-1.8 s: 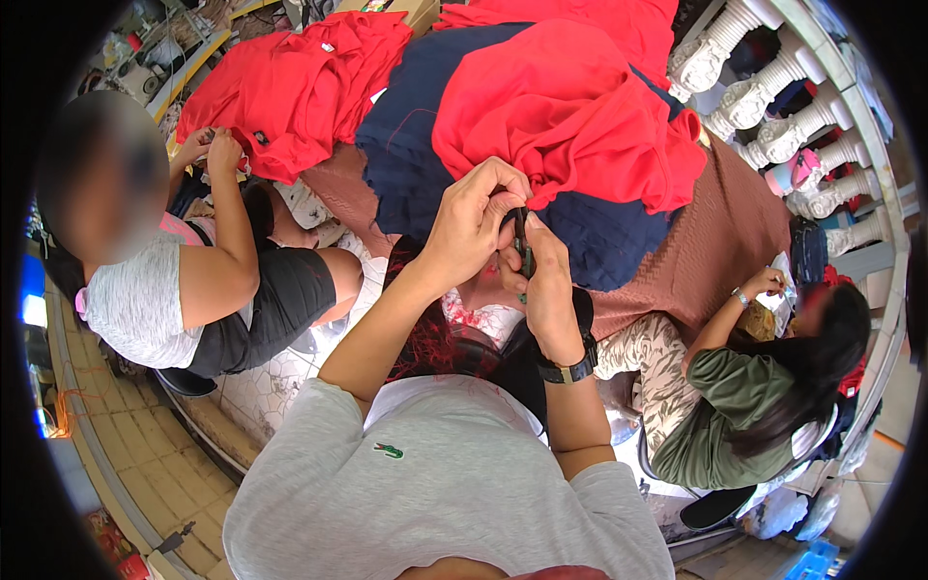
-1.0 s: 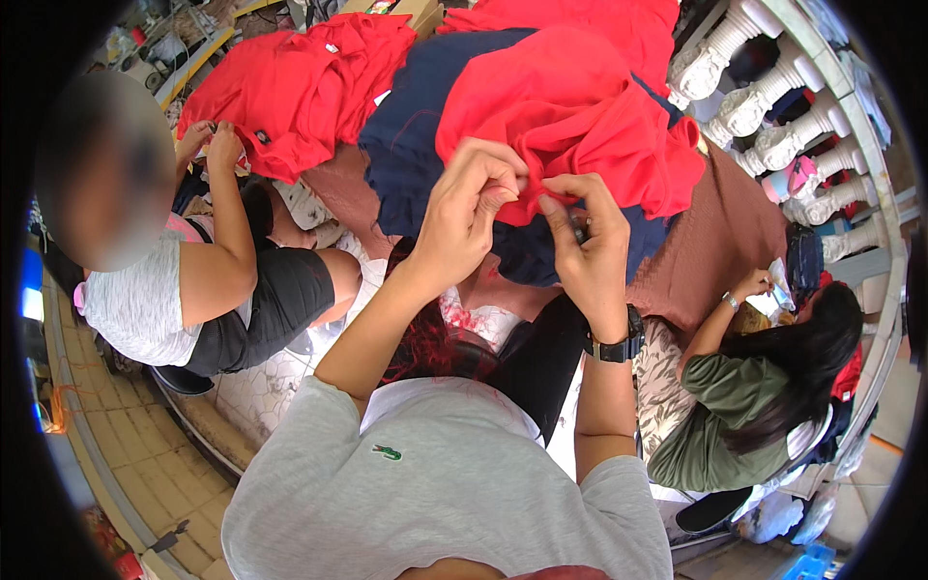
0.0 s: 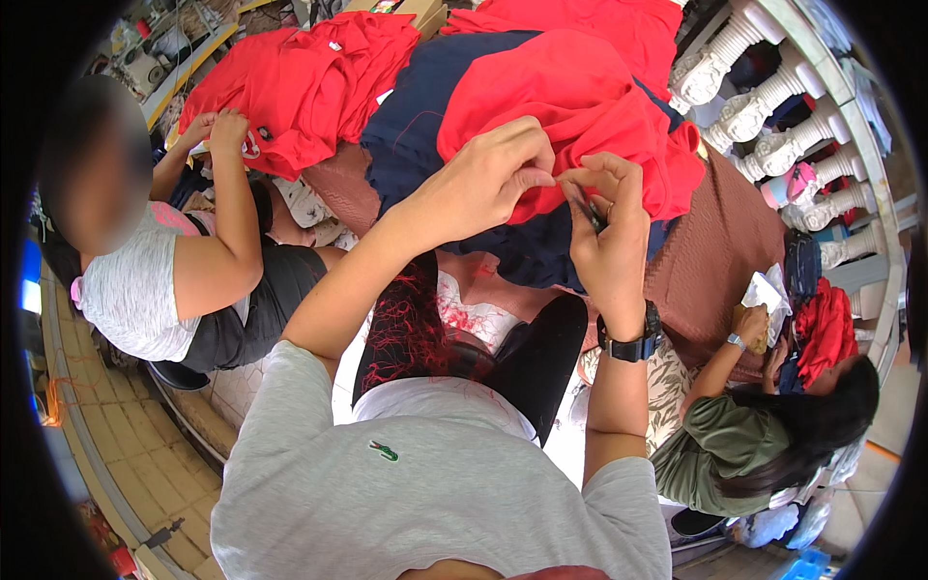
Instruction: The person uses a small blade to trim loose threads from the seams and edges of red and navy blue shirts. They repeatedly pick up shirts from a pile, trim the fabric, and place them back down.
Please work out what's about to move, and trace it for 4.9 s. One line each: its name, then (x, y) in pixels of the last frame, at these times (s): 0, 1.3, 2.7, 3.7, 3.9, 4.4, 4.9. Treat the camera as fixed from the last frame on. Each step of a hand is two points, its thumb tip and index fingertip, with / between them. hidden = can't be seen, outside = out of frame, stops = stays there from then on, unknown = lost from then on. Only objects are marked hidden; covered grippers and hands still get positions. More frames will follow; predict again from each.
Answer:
red shirt: (571, 109) (571, 108) (640, 84) (678, 53) (625, 48) (538, 85) (545, 87)
black thread snips: (590, 210) (575, 186) (778, 101) hidden outside (565, 118) (600, 106)
left hand: (541, 175)/(540, 165) (526, 183)/(526, 172) (512, 18)/(518, 10) (518, 1)/outside (474, 2)/outside (474, 73)/(468, 48) (464, 155)/(462, 140)
right hand: (572, 198)/(590, 161) (546, 194)/(558, 180) (768, 58)/(772, 76) unknown

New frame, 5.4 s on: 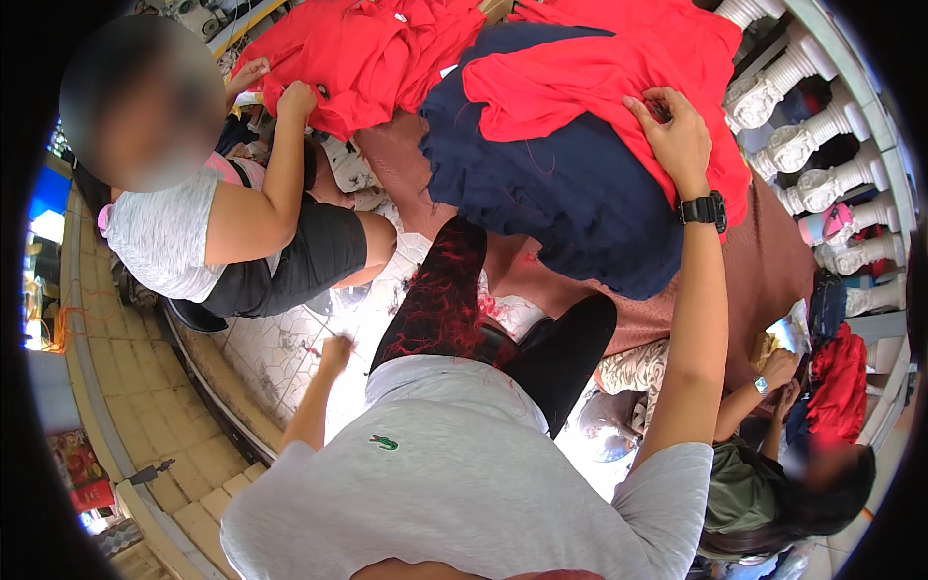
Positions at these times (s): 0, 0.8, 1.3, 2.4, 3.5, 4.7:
red shirt: (602, 87) (613, 81) (612, 85) (635, 127) (660, 150) (650, 104)
black thread snips: (658, 110) (664, 112) (664, 120) (759, 170) (808, 141) (742, 146)
left hand: (349, 345)/(344, 348) (569, 165)/(572, 148) (342, 354)/(337, 350) (603, 75)/(600, 54) (681, 118)/(692, 77) (667, 49)/(649, 20)
right hand: (630, 102)/(654, 101) (633, 103)/(653, 103) (634, 106)/(653, 106) (739, 156)/(748, 165) (771, 115)/(766, 112) (714, 126)/(718, 121)

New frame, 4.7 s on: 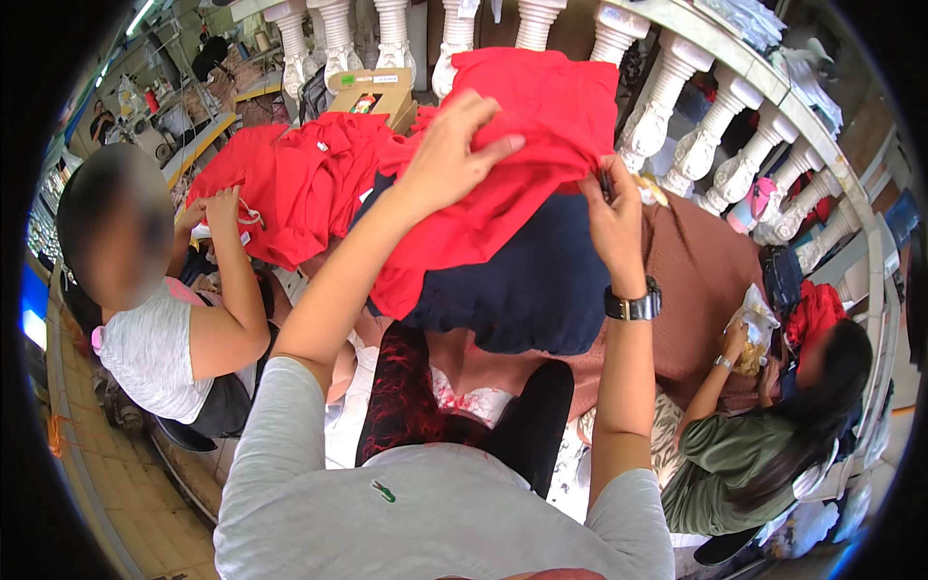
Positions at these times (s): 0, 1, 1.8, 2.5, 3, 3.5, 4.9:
red shirt: (493, 196) (476, 103) (465, 200) stops
black thread snips: (606, 184) (642, 122) (496, 283) (492, 332) (484, 302) (510, 295) (446, 299)
left hand: (509, 133)/(490, 113) (426, 123)/(438, 73) (425, 281)/(435, 244) (464, 282)/(466, 274) (461, 287)/(461, 285) (448, 302)/(444, 284) (431, 273)/(428, 278)
right hand: (575, 179)/(579, 173) (630, 123)/(634, 105) (466, 260)/(453, 268) (463, 318)/(466, 323) (487, 266)/(473, 303) (485, 272)/(482, 302) (448, 277)/(440, 311)

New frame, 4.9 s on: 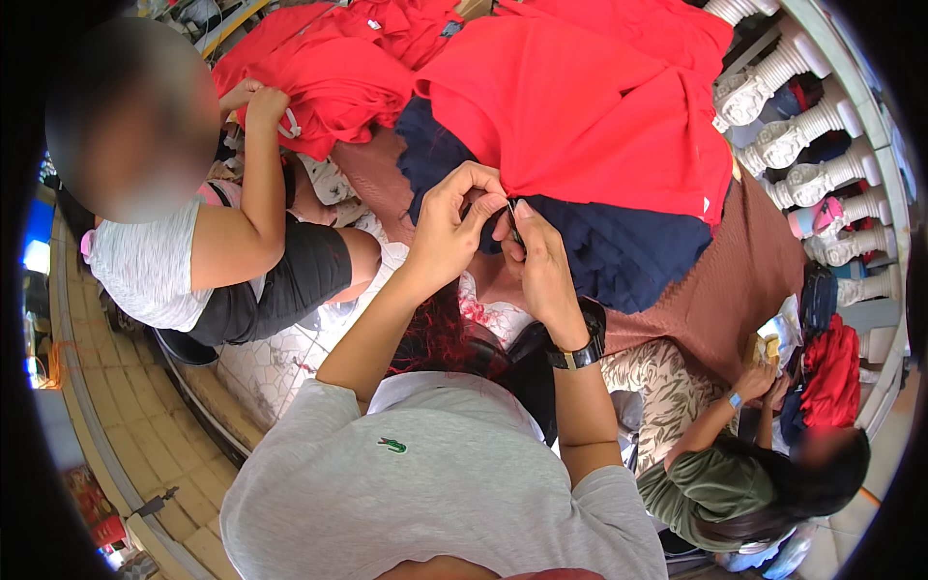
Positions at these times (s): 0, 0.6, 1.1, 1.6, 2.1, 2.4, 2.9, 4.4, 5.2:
red shirt: (577, 116) (574, 112) (574, 112) (573, 110) (573, 112) (573, 112) (584, 90) (587, 114) (583, 118)
black thread snips: (515, 229) (541, 244) (549, 217) (504, 228) (512, 256) (589, 208) (556, 152) (565, 210) (577, 220)
left hand: (502, 193)/(496, 197) (510, 210)/(489, 178) (500, 183)/(497, 180) (494, 188)/(494, 194) (463, 230)/(463, 229) (497, 216)/(489, 193) (519, 157)/(515, 164) (543, 175)/(541, 183) (525, 175)/(525, 178)
right hand: (524, 203)/(504, 240) (539, 203)/(533, 248) (532, 196)/(518, 214) (517, 201)/(495, 240) (514, 230)/(513, 273) (545, 197)/(549, 183) (557, 162)/(546, 141) (573, 180)/(552, 216) (585, 187)/(556, 221)

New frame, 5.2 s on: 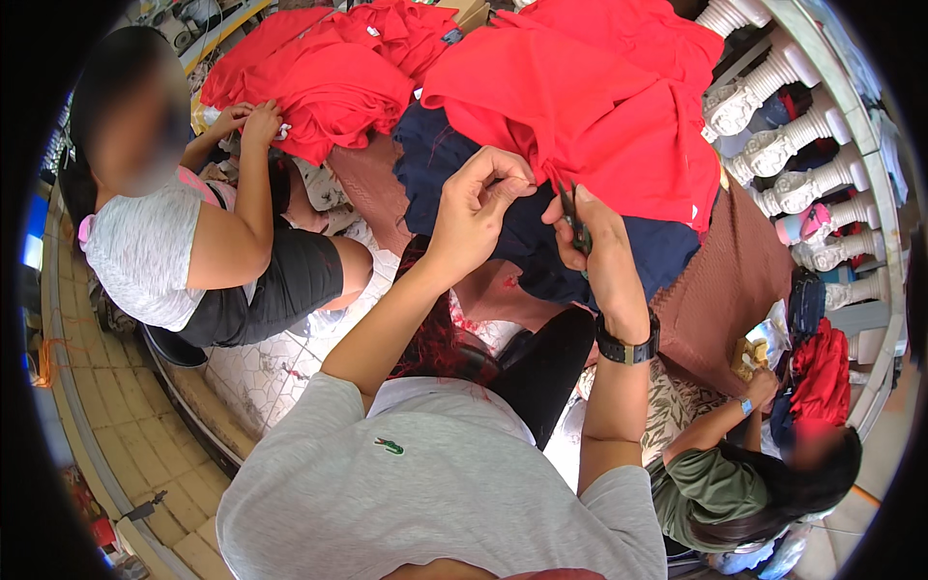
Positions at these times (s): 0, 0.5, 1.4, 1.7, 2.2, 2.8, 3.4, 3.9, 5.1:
red shirt: (580, 123) (582, 124) (582, 103) (582, 90) (578, 107) (577, 104) (573, 106) (577, 118) (580, 111)
black thread snips: (573, 220) (535, 217) (538, 136) (593, 159) (598, 194) (581, 189) (586, 181) (551, 196) (569, 188)
left hand: (523, 177)/(523, 181) (494, 166)/(495, 171) (519, 177)/(500, 160) (507, 165)/(496, 161) (526, 171)/(521, 158) (524, 160)/(518, 159) (520, 169)/(514, 168) (516, 173)/(510, 174) (523, 182)/(527, 143)
right hand: (581, 189)/(552, 222) (543, 191)/(524, 226) (532, 148)/(518, 128) (562, 153)/(562, 135) (553, 174)/(556, 165) (547, 170)/(555, 151) (553, 171)/(557, 153) (551, 202)/(562, 195) (563, 192)/(574, 179)

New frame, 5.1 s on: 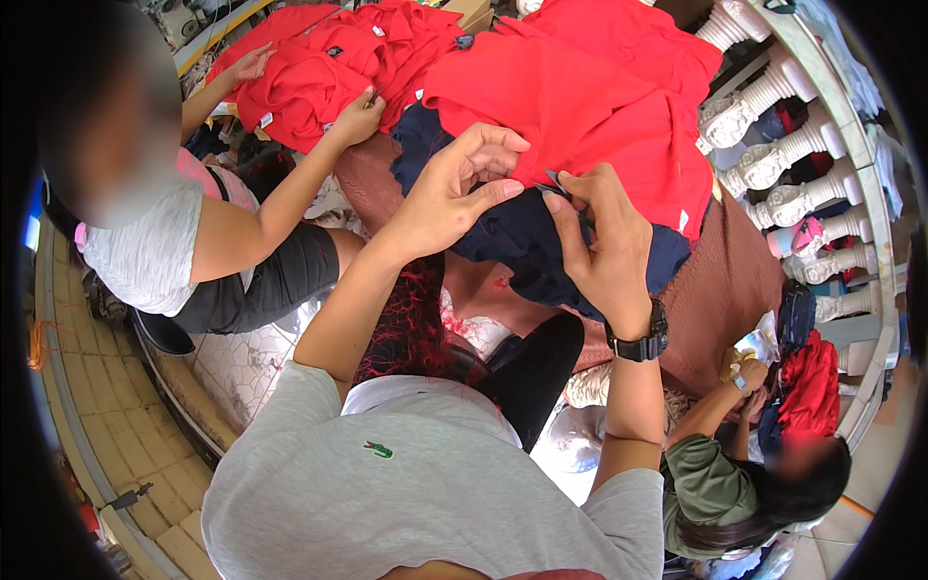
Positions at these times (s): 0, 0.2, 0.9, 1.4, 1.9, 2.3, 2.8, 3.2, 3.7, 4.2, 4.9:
red shirt: (577, 119) (577, 119) (578, 100) (631, 94) (698, 117) (699, 92) (610, 131) (594, 127) (587, 136) (580, 124) (582, 113)
black thread snips: (563, 193) (549, 182) (617, 194) (793, 127) (867, 144) (851, 160) (691, 161) (653, 155) (659, 159) (687, 167) (696, 171)
left hand: (518, 185)/(524, 148) (518, 186)/(525, 146) (498, 150)/(504, 122) (518, 105)/(510, 67) (635, 204)/(636, 120) (539, 61)/(553, 56) (546, 143)/(535, 131) (555, 87)/(552, 88) (521, 143)/(520, 140) (482, 295)/(487, 297) (496, 246)/(503, 223)
right hand: (557, 197)/(568, 184) (551, 192)/(558, 182) (596, 171)/(598, 155) (771, 107)/(767, 98) (844, 105)/(840, 96) (826, 128)/(821, 121) (673, 153)/(688, 148) (642, 145)/(650, 141) (643, 144)/(649, 144) (661, 147)/(661, 144) (673, 152)/(673, 151)

